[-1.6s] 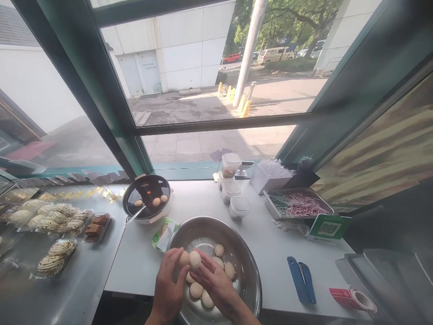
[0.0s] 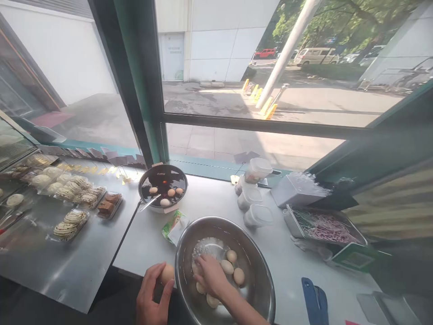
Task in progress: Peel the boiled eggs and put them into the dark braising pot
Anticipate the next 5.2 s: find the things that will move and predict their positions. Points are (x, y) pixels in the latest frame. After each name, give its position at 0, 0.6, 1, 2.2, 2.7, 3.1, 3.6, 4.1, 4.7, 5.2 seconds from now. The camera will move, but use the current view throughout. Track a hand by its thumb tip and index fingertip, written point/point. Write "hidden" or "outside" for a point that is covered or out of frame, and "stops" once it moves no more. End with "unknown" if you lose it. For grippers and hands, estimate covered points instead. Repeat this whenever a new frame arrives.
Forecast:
light brown egg: (166, 274) (201, 258) (217, 259) (203, 267) (199, 262) (170, 254) (164, 269) (151, 266) (193, 260) (210, 260)
light brown egg: (198, 269) (214, 265) (217, 264) hidden (205, 255) (198, 254) (172, 192) (175, 183) stops
light brown egg: hidden hidden hidden hidden hidden hidden hidden hidden (231, 259) (239, 267)
left hand: (169, 279)/(166, 267) (204, 267)/(199, 251) (216, 265)/(214, 251) (202, 275)/(202, 262) (195, 270)/(198, 257) (174, 261)/(170, 247) (164, 272)/(161, 262) (154, 272)/(149, 262) (195, 265)/(187, 250) (206, 258)/(206, 246)
right hand: (199, 275)/(195, 268) (225, 271)/(223, 259) (230, 280)/(224, 257) unknown

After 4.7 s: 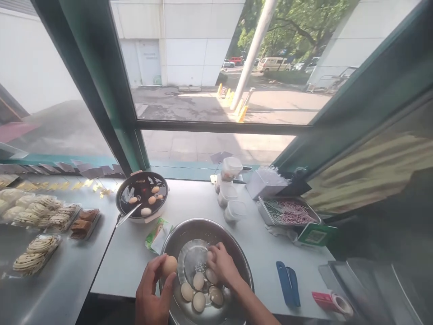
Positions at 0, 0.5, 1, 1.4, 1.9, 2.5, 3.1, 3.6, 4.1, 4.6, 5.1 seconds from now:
light brown egg: (169, 266) (186, 263) (198, 267) (196, 265) (192, 271) (185, 269) (191, 275) (177, 262) (141, 277) (134, 288) (151, 277)
light brown egg: (210, 257) (205, 262) (201, 265) (200, 266) (201, 266) (196, 264) (196, 262) (188, 262) (176, 233) (153, 200) (156, 205)
left hand: (170, 271)/(164, 257) (180, 262)/(182, 249) (194, 273)/(189, 255) (194, 273)/(196, 254) (193, 279)/(192, 260) (188, 276)/(187, 258) (190, 281)/(195, 266) (179, 271)/(182, 252) (144, 283)/(141, 265) (137, 292)/(134, 275) (153, 283)/(151, 266)
right hand: (209, 257)/(206, 253) (215, 268)/(209, 252) (216, 277)/(208, 256) (213, 279)/(205, 257) (212, 282)/(204, 255) (214, 274)/(202, 255) (206, 272)/(203, 258) (197, 270)/(190, 253) (170, 236)/(172, 227) (148, 200)/(151, 197) (203, 276)/(197, 270)

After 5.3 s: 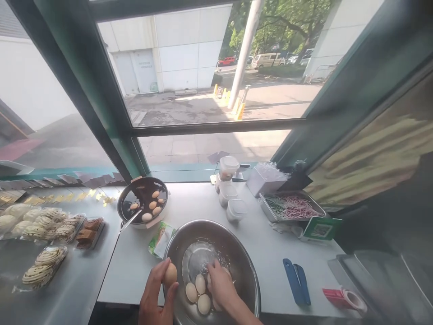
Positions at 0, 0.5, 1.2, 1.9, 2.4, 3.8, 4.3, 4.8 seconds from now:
light brown egg: (170, 274) (197, 269) (195, 268) (189, 275) (163, 264) hidden (139, 288) (179, 272)
beige egg: (211, 275) (204, 266) (202, 268) (195, 268) (180, 267) (146, 199) stops
beige egg: hidden hidden hidden hidden hidden hidden (187, 258) (205, 265)
left hand: (172, 280)/(168, 262) (195, 277)/(195, 258) (191, 276)/(191, 259) (185, 284)/(185, 268) (161, 275)/(160, 257) unknown
right hand: (208, 284)/(204, 272) (214, 277)/(207, 255) (214, 276)/(204, 258) (206, 274)/(196, 258) (185, 268)/(178, 257) (138, 200)/(140, 195) (188, 261)/(186, 255) (205, 273)/(202, 257)

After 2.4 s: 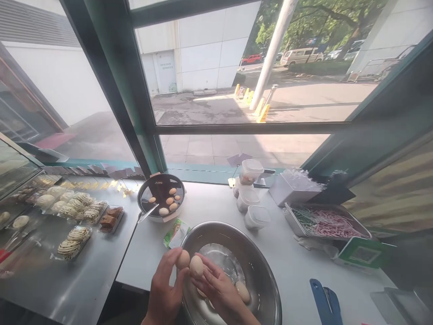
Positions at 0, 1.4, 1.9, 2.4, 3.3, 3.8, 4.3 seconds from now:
light brown egg: (183, 259) hidden (159, 277) (199, 269) (209, 262) (203, 263) (209, 267)
beige egg: (196, 265) (164, 195) stops
beige egg: hidden hidden (202, 257) (224, 268) (229, 269) (221, 265) (219, 265)
right hand: (205, 267)/(196, 255) (157, 195)/(160, 191) (204, 261)/(202, 256) (224, 276)/(220, 259) (233, 278)/(222, 255) (229, 271)/(219, 251) (225, 267)/(219, 254)

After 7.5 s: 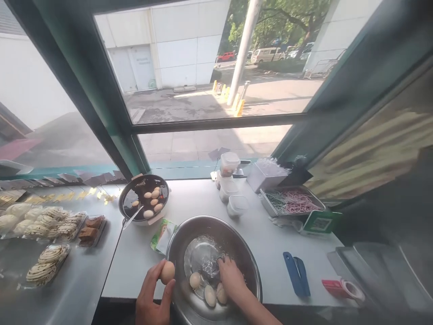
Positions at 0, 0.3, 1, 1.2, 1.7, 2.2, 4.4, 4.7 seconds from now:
light brown egg: (167, 272) (184, 271) (197, 272) (201, 271) (193, 264) (192, 276) hidden (166, 279)
light brown egg: hidden (222, 278) (207, 269) (206, 268) (200, 269) (202, 270) (147, 203) (147, 203)
left hand: (169, 278)/(164, 263) (187, 279)/(181, 262) (199, 280)/(196, 263) (196, 276)/(196, 259) (194, 272)/(192, 255) (193, 283)/(192, 266) unknown
right hand: (226, 269)/(218, 268) (223, 282)/(220, 277) (219, 275)/(210, 259) (216, 278)/(206, 259) (213, 276)/(202, 260) (211, 286)/(203, 260) (194, 260)/(190, 258) (217, 290)/(209, 280)

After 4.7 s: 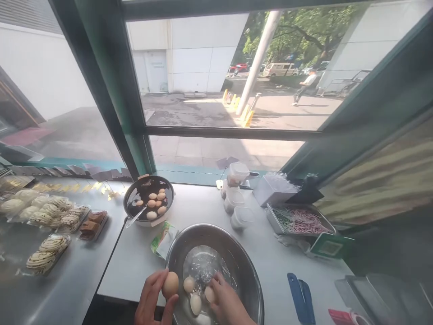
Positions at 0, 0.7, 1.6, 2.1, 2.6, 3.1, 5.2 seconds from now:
light brown egg: (170, 284) (206, 272) (191, 271) (193, 282) (190, 283) (162, 272) (180, 279)
light brown egg: (210, 293) (222, 287) (210, 282) (205, 280) (200, 279) (183, 274) (166, 196)
left hand: (172, 290)/(168, 272) (202, 282)/(204, 265) (190, 279)/(187, 263) (188, 288)/(185, 272) (183, 290)/(185, 275) (162, 281)/(160, 265) (180, 286)/(178, 270)
right hand: (218, 303)/(209, 291) (224, 289)/(212, 269) (209, 293)/(201, 264) (211, 291)/(199, 263) (202, 286)/(197, 263) (183, 283)/(186, 259) (199, 311)/(195, 296)

